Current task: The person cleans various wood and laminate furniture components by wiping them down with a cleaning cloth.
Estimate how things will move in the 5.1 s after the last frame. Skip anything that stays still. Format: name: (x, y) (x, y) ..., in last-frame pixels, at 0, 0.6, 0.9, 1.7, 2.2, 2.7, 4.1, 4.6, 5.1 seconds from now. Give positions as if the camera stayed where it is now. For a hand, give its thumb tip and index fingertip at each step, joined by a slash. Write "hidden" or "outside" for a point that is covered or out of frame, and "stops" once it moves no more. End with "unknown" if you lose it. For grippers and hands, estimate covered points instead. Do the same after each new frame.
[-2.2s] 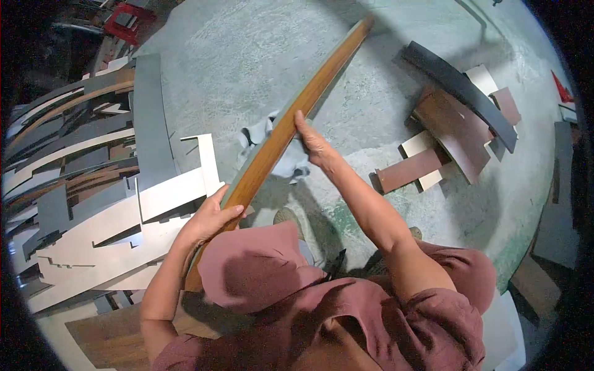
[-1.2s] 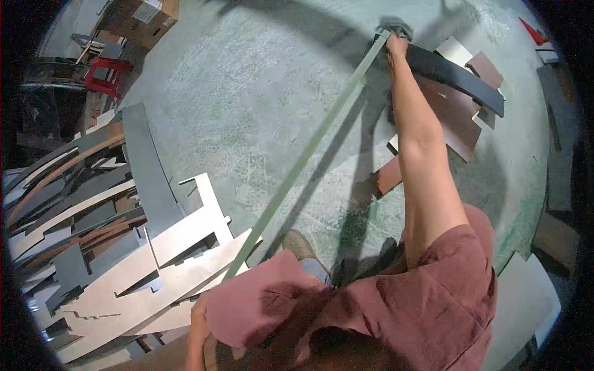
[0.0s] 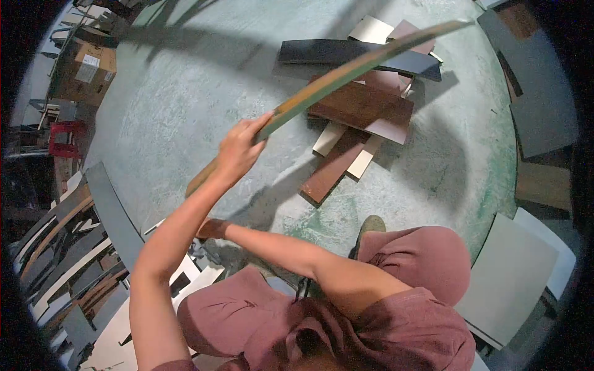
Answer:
long brown wood-grain strip: (306, 97) (330, 97) (312, 52) stops
light blue cleaning cloth: hidden (193, 256) (213, 257) (153, 239) (158, 236) (165, 246) (153, 222) (172, 135) (181, 233)
long cream notched board: (127, 344) (127, 344) (127, 344) (127, 344) (127, 344) outside hidden hidden (104, 314)
left hand: (263, 140)/(270, 114) (311, 111)/(307, 94) (215, 160)/(203, 138) (187, 303)/(186, 300) (166, 352)/(171, 357) (158, 361)/(168, 362) outside unknown
right hand: (185, 232)/(182, 231) (184, 249)/(190, 253) (190, 237)/(197, 234) (139, 233)/(146, 222) (140, 224)/(154, 226) (148, 235)/(162, 235) (134, 207)/(148, 207) (158, 86)/(158, 101) (161, 213)/(165, 217)

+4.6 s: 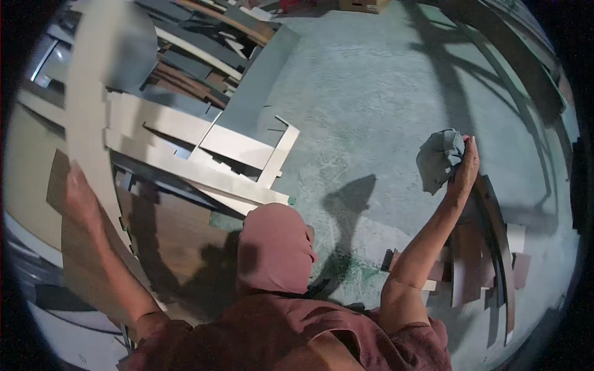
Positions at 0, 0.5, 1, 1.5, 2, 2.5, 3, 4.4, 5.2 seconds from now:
light blue cleaning cloth: (439, 158) (344, 179) (296, 166) (302, 168) (307, 109) (409, 125) (368, 102) (428, 146) (415, 131)
long cream notched board: (90, 139) (228, 121) (254, 135) (252, 131) (205, 123) (257, 121) (250, 124) (295, 76) (282, 74)
left hand: (78, 166)/(79, 163) (240, 102)/(221, 105) (279, 117)/(261, 111) (193, 143)/(201, 134) (139, 136)/(145, 121) (94, 134)/(106, 114) (91, 127)/(102, 104) (129, 25)/(131, 13) (116, 28)/(118, 29)
right hand: (472, 138)/(460, 138) (359, 157)/(345, 155) (321, 135)/(291, 138) (333, 131)/(302, 131) (298, 126)/(309, 98) (405, 127)/(413, 122) (372, 115)/(375, 99) (422, 152)/(430, 155) (412, 133)/(418, 131)

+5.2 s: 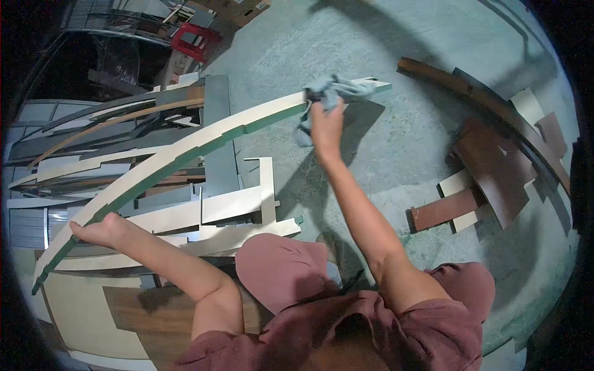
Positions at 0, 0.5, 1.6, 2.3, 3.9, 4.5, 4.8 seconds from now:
light blue cleaning cloth: (325, 99) (222, 131) (191, 113) (343, 84) hidden (525, 109) (375, 101)
long cream notched board: (190, 148) (165, 165) (120, 202) (183, 155) hidden (475, 41) (288, 33)
left hand: (71, 219)/(74, 212) (72, 230)/(75, 222) (71, 272)/(68, 242) (83, 240)/(83, 231) unknown
right hand: (321, 104)/(330, 96) (208, 185)/(197, 167) (181, 119)/(197, 85) (336, 95)/(350, 86) unknown

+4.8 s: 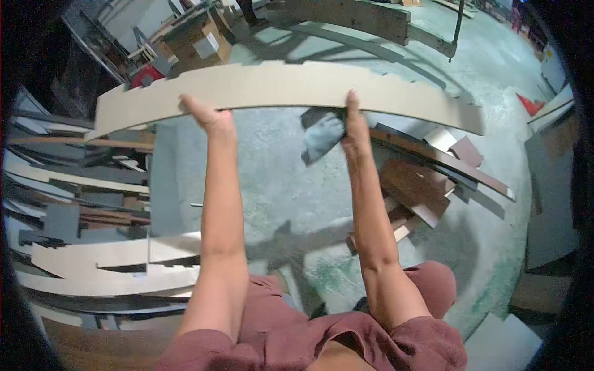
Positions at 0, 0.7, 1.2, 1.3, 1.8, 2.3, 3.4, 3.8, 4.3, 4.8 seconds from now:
light blue cleaning cloth: (325, 134) (208, 95) (324, 150) (305, 153) (176, 162) (295, 173) (257, 140) (255, 138) (322, 153) (318, 151)
long cream notched board: (283, 86) (145, 119) (167, 143) (165, 139) (188, 127) (177, 147) (176, 149) (191, 154) (202, 154) (201, 154)
left hand: (182, 89)/(197, 71) (77, 121)/(82, 106) (68, 137)/(68, 133) (70, 142)/(68, 134) (112, 126)/(102, 107) (75, 126)/(69, 131) (96, 144)/(83, 130) (76, 146)/(71, 136) (86, 144)/(77, 138) (89, 144)/(78, 139)
right hand: (355, 92)/(341, 94) (226, 128)/(223, 108) (306, 165)/(311, 162) (290, 161)/(295, 162) (224, 165)/(220, 156) (301, 171)/(306, 161) (225, 149)/(220, 137) (267, 144)/(267, 136) (332, 158)/(333, 149) (323, 154)/(326, 154)

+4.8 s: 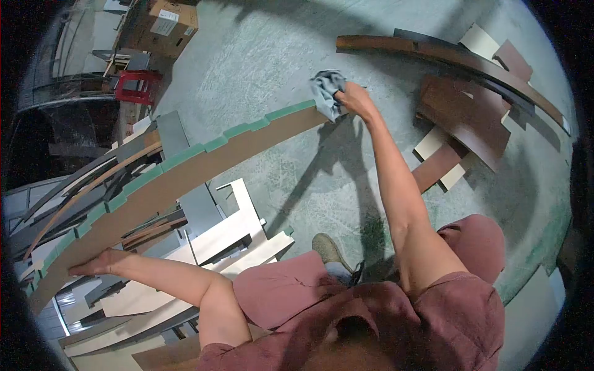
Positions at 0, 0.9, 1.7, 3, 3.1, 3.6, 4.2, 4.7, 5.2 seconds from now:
light blue cleaning cloth: (328, 92) (192, 93) (342, 102) (493, 30) (479, 27) hidden hidden (163, 184) (200, 146)
long cream notched board: (176, 174) (135, 223) (185, 195) (377, 68) (387, 95) (394, 118) stops
left hand: (70, 275)/(65, 259) (77, 262)/(72, 248) (82, 257)/(85, 254) (272, 89)/(301, 65) (327, 106)/(350, 85) (397, 123)/(412, 119) (373, 81)/(401, 91) (155, 208)/(159, 193) (194, 165)/(194, 160)
right hand: (336, 94)/(340, 91) (201, 101)/(196, 90) (356, 110)/(356, 107) (523, 93)/(522, 80) (524, 109)/(523, 95) (507, 111)/(507, 99) outside (176, 177)/(184, 170) (210, 149)/(212, 138)

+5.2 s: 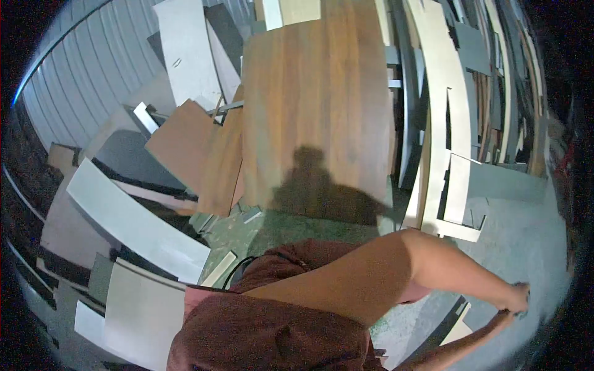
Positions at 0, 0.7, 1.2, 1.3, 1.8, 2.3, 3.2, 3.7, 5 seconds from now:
light blue cleaning cloth: (523, 299) (518, 322) (498, 365) (493, 370) outside outside (483, 313) hidden hidden
left hand: (521, 307)/(523, 299) (483, 272)/(481, 270) (436, 330)/(437, 331) (448, 321)/(445, 320) (500, 291)/(501, 283) (446, 350)/(469, 346) (448, 313)/(450, 304) (500, 133)/(491, 134) (562, 162)/(557, 166)
right hand: (517, 292)/(518, 292) (533, 324)/(524, 328) unknown

